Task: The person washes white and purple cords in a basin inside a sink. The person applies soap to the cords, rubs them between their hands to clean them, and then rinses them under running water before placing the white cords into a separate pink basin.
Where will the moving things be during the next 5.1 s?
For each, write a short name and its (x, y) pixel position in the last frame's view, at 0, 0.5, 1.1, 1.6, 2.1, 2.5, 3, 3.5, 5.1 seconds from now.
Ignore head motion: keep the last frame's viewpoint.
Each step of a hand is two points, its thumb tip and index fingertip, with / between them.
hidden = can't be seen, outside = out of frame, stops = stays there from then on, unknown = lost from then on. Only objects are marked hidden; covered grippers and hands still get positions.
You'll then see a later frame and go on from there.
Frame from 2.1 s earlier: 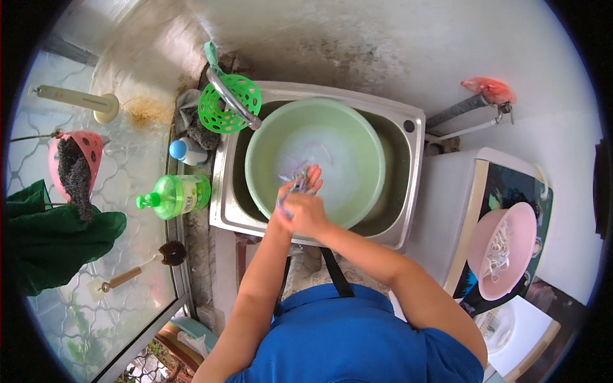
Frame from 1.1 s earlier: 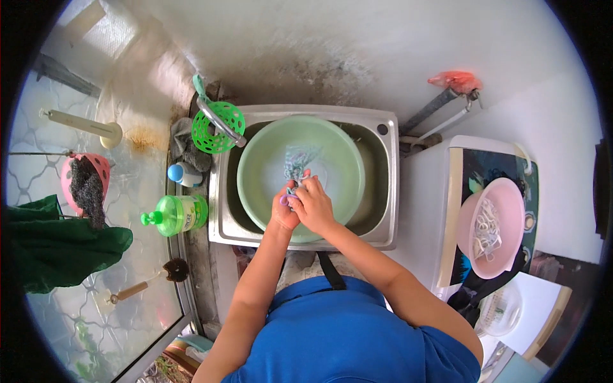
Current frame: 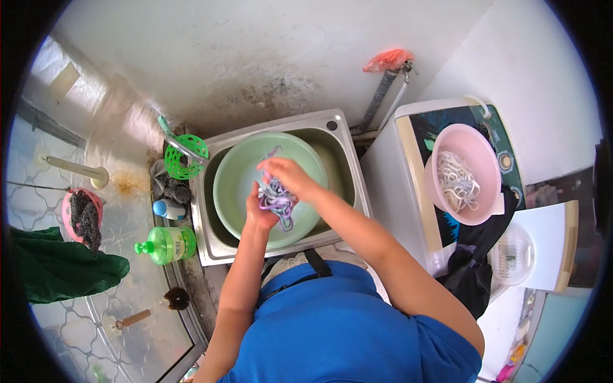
bundle of purple and teal cords: (276, 196) (279, 187) (305, 188) (294, 175) (278, 174) (306, 175) (357, 175) (353, 171) hidden
white soap bar: (498, 204) (498, 204) (498, 204) (498, 204) (498, 204) (495, 199) (496, 194) (423, 182) (218, 205)
left hand: (251, 184)/(272, 178) (265, 163)/(271, 162) (306, 166)/(318, 163) (295, 161)/(311, 159) (263, 159)/(280, 152) (293, 156)/(311, 152) (351, 147)/(370, 154) (337, 145)/(352, 146) (211, 205)/(224, 187)
right hand: (262, 170)/(256, 174) (307, 178)/(306, 175) (319, 165)/(320, 168) (296, 174)/(305, 169) (480, 121)/(483, 118) (487, 200)/(499, 201) (491, 195)/(510, 199) (399, 190)/(442, 163) (216, 210)/(217, 190)

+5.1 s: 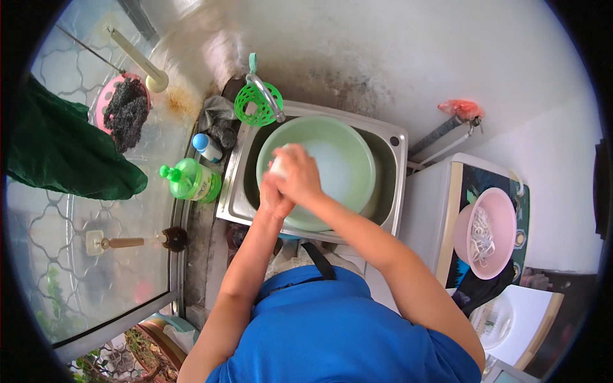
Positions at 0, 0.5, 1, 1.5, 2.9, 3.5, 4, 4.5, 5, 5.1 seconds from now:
bundle of purple and teal cords: hidden (293, 174) (315, 160) (317, 168) (311, 170) (367, 187) (377, 193) (379, 191) (339, 169) (344, 162)
white soap bar: (280, 164) (305, 162) (296, 181) (329, 155) (331, 173) (448, 266) (483, 286) stops
left hand: (270, 161)/(291, 150) (291, 157)/(310, 149) (294, 152)/(315, 144) (307, 159)/(325, 152) (320, 166)/(339, 159) (360, 160)/(368, 165) (375, 168)/(380, 173) (373, 165)/(383, 169) (344, 157)/(352, 153) (339, 158)/(348, 151)
right hand: (275, 168)/(285, 150) (299, 160)/(312, 145) (293, 184)/(301, 162) (315, 159)/(334, 139) (312, 186)/(331, 156) (450, 267)/(454, 256) (478, 278)/(492, 289) (416, 234)/(417, 227) (354, 154)/(359, 154) (352, 144)/(356, 148)

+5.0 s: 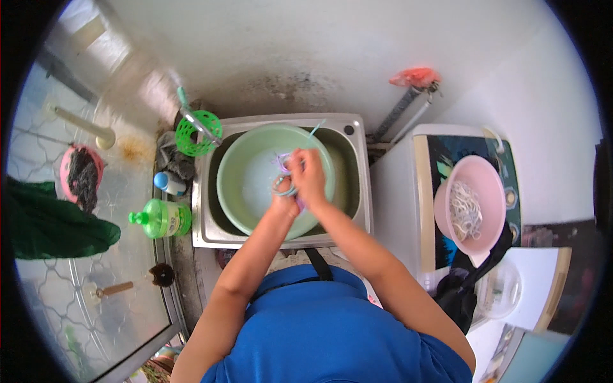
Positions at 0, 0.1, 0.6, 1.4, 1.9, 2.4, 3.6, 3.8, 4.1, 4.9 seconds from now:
bundle of purple and teal cords: (285, 177) (290, 168) (244, 183) (259, 188) (264, 175) (263, 189) (264, 196) (255, 187) (259, 184) (273, 186)
left hand: (289, 163)/(297, 156) (284, 166)/(293, 155) (239, 175)/(250, 161) (256, 172)/(265, 163) (260, 176)/(275, 167) (254, 177)/(268, 163) (254, 182)/(270, 172) (262, 179)/(274, 171) (256, 181)/(270, 173) (254, 177)/(271, 171)
right hand: (294, 158)/(300, 157) (292, 148)/(298, 151) (250, 167)/(257, 169) (258, 165)/(264, 165) (268, 157)/(274, 158) (266, 169)/(272, 174) (245, 221)/(251, 219) (256, 177)/(264, 181) (255, 176)/(261, 182) (248, 201)/(257, 202)

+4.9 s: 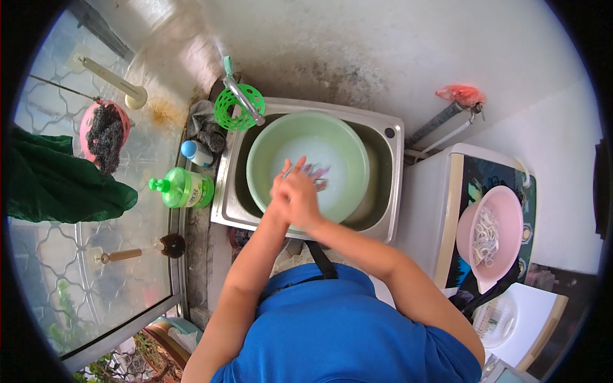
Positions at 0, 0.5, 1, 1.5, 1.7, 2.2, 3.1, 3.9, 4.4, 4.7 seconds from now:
bundle of purple and teal cords: (310, 175) (292, 178) (305, 192) (303, 196) (285, 195) (301, 187) (275, 176) (291, 183) (304, 190) (303, 200)
left hand: (291, 161)/(309, 159) (290, 164)/(298, 172) (297, 170)/(311, 169) (281, 180)/(291, 185) (287, 173)/(298, 175) (297, 174)/(305, 177) (281, 169)/(291, 168) (289, 167)/(300, 166) (292, 169)/(301, 176) (292, 170)/(302, 174)
right hand: (284, 186)/(294, 189) (277, 184)/(289, 191) (298, 158)/(303, 168) (278, 175)/(284, 181) (288, 169)/(293, 177) (299, 145)/(304, 155) (280, 177)/(286, 186) (287, 164)/(292, 167) (302, 158)/(304, 166) (294, 168)/(298, 173)

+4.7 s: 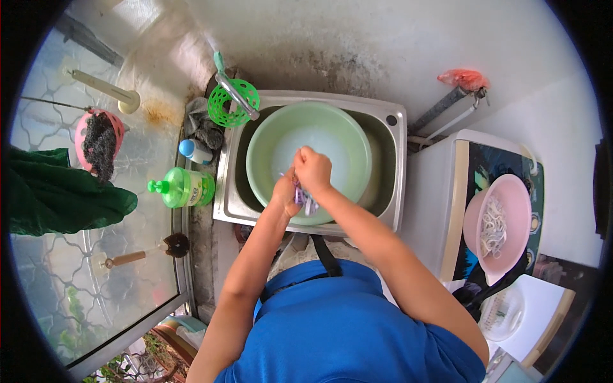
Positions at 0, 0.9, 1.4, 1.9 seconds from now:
bundle of purple and teal cords: (303, 194) (287, 183) (306, 193) (300, 183)
left hand: (290, 164)/(301, 167) (279, 168)/(289, 174) (294, 172)/(303, 175) (287, 170)/(298, 169)
right hand: (291, 162)/(296, 167) (271, 196)/(276, 197) (296, 163)/(299, 167) (309, 147)/(317, 157)

